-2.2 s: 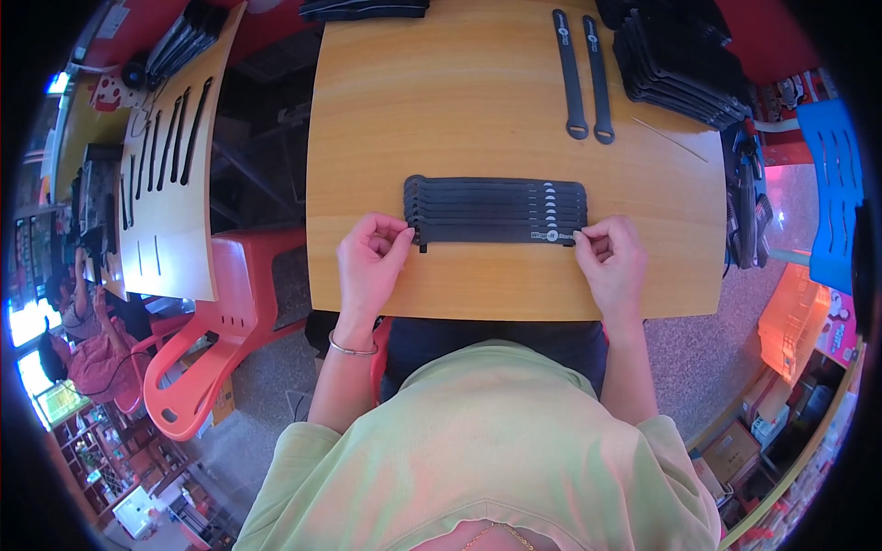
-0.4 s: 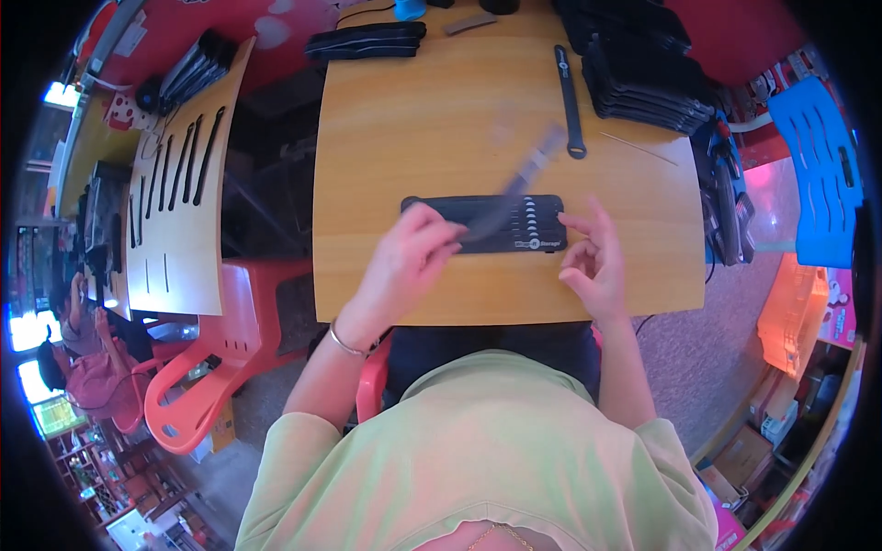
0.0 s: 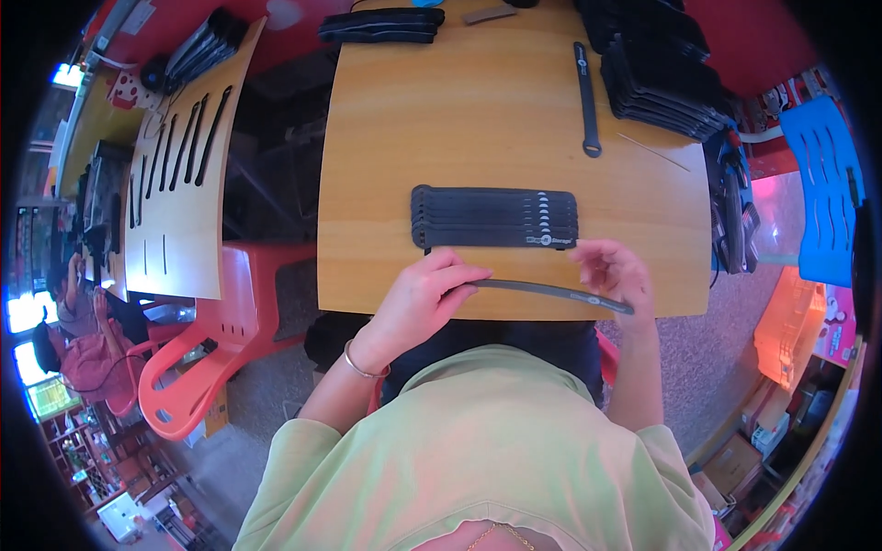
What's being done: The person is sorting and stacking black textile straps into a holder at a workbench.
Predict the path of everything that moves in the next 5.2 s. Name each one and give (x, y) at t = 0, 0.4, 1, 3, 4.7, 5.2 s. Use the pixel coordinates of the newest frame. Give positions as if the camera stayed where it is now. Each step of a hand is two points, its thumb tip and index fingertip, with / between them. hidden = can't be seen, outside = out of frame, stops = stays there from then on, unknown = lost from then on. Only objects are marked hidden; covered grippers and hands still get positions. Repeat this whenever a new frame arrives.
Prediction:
black strap with white logo: (535, 288) (513, 274) (498, 256) (495, 246) stops
left hand: (475, 285)/(489, 269) (451, 280)/(460, 265) (418, 256)/(421, 247) unknown
right hand: (625, 259)/(592, 235) (592, 268)/(581, 259) (586, 255)/(580, 243) (575, 245)/(591, 246) stops

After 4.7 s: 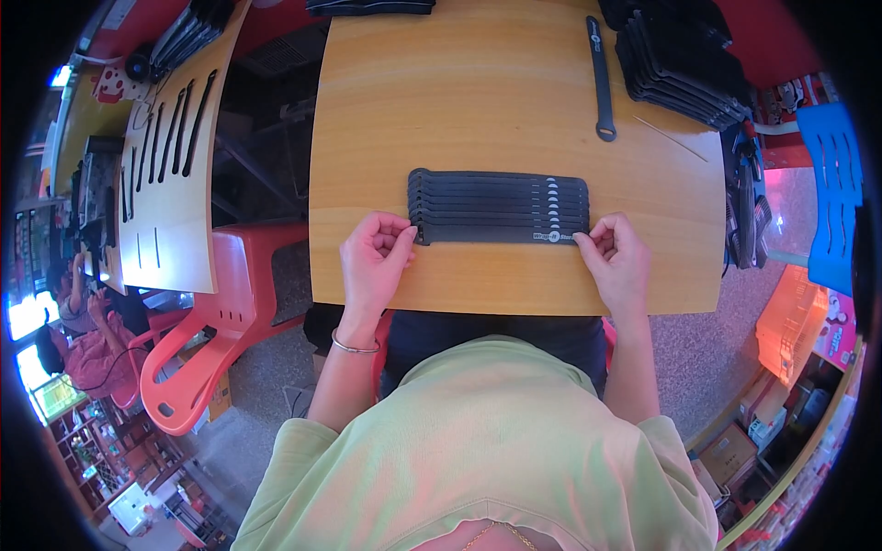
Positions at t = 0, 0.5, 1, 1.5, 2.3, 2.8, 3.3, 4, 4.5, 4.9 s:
black strap with white logo: (602, 79) (602, 79) (602, 79) (602, 79) (595, 68) (571, 69) (596, 105) (506, 266) (497, 248) (498, 243)
left hand: (416, 226)/(411, 225) (415, 225)/(410, 224) (416, 226)/(410, 224) (453, 262)/(449, 242) (537, 304)/(541, 242) (555, 313)/(552, 242) (531, 266)/(523, 204) (428, 268)/(443, 251) (414, 247)/(414, 238) (417, 238)/(412, 234)
right hand: (584, 233)/(600, 234) (583, 232)/(600, 232) (583, 232)/(602, 225) (598, 224)/(604, 211) (594, 95)/(604, 81) (594, 95)/(607, 75) (571, 148)/(567, 135) (592, 258)/(590, 249) (593, 248)/(591, 232) (592, 247)/(599, 236)

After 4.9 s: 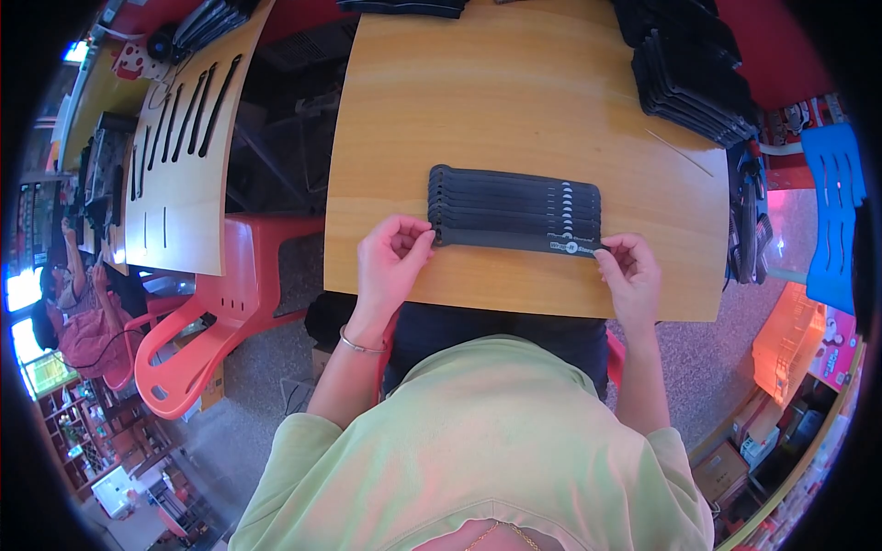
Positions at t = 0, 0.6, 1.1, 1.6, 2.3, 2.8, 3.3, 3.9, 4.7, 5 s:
right hand: (602, 251)/(608, 240) (598, 244)/(604, 237) (597, 243)/(604, 238) (595, 245)/(606, 243) (595, 242)/(607, 242) (596, 242)/(608, 242) (595, 241)/(608, 242) (594, 240)/(610, 236) (524, 214)/(541, 161) (535, 188)/(540, 144)

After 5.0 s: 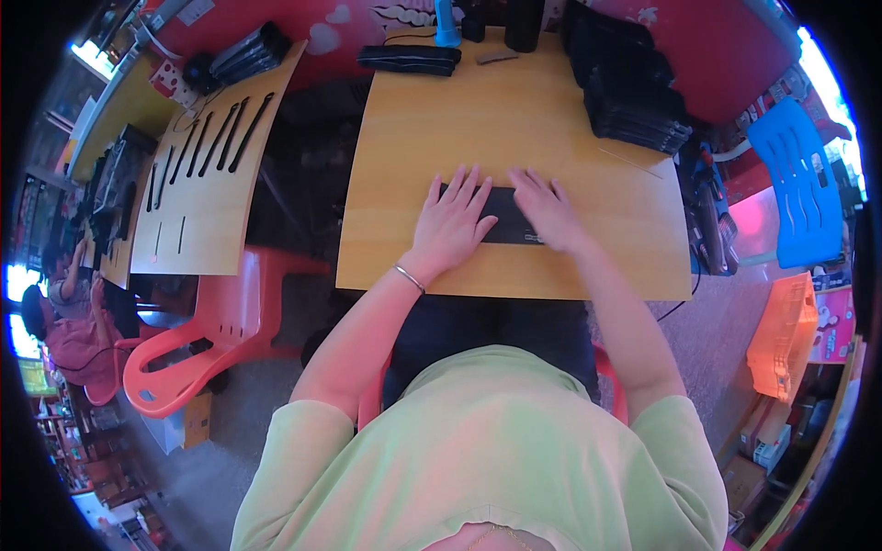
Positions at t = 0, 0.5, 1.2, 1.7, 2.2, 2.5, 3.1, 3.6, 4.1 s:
sheet of overlapping black straps: (502, 215) (502, 215) (502, 215) (479, 204) (492, 214) (490, 221) (545, 228) (482, 181) (473, 185)
left hand: (496, 215)/(489, 175) (491, 212)/(485, 176) (494, 211)/(478, 173) (480, 199)/(469, 166) (483, 204)/(467, 174) (481, 197)/(461, 164) (480, 201)/(507, 200) (425, 188)/(455, 150) (415, 193)/(452, 153)
right hand: (512, 195)/(514, 166) (485, 216)/(496, 174) (550, 202)/(574, 183) (519, 174)/(529, 141) (547, 184)/(554, 179) (535, 205)/(539, 192) (620, 213)/(623, 196) (514, 183)/(551, 119) (482, 190)/(499, 128)

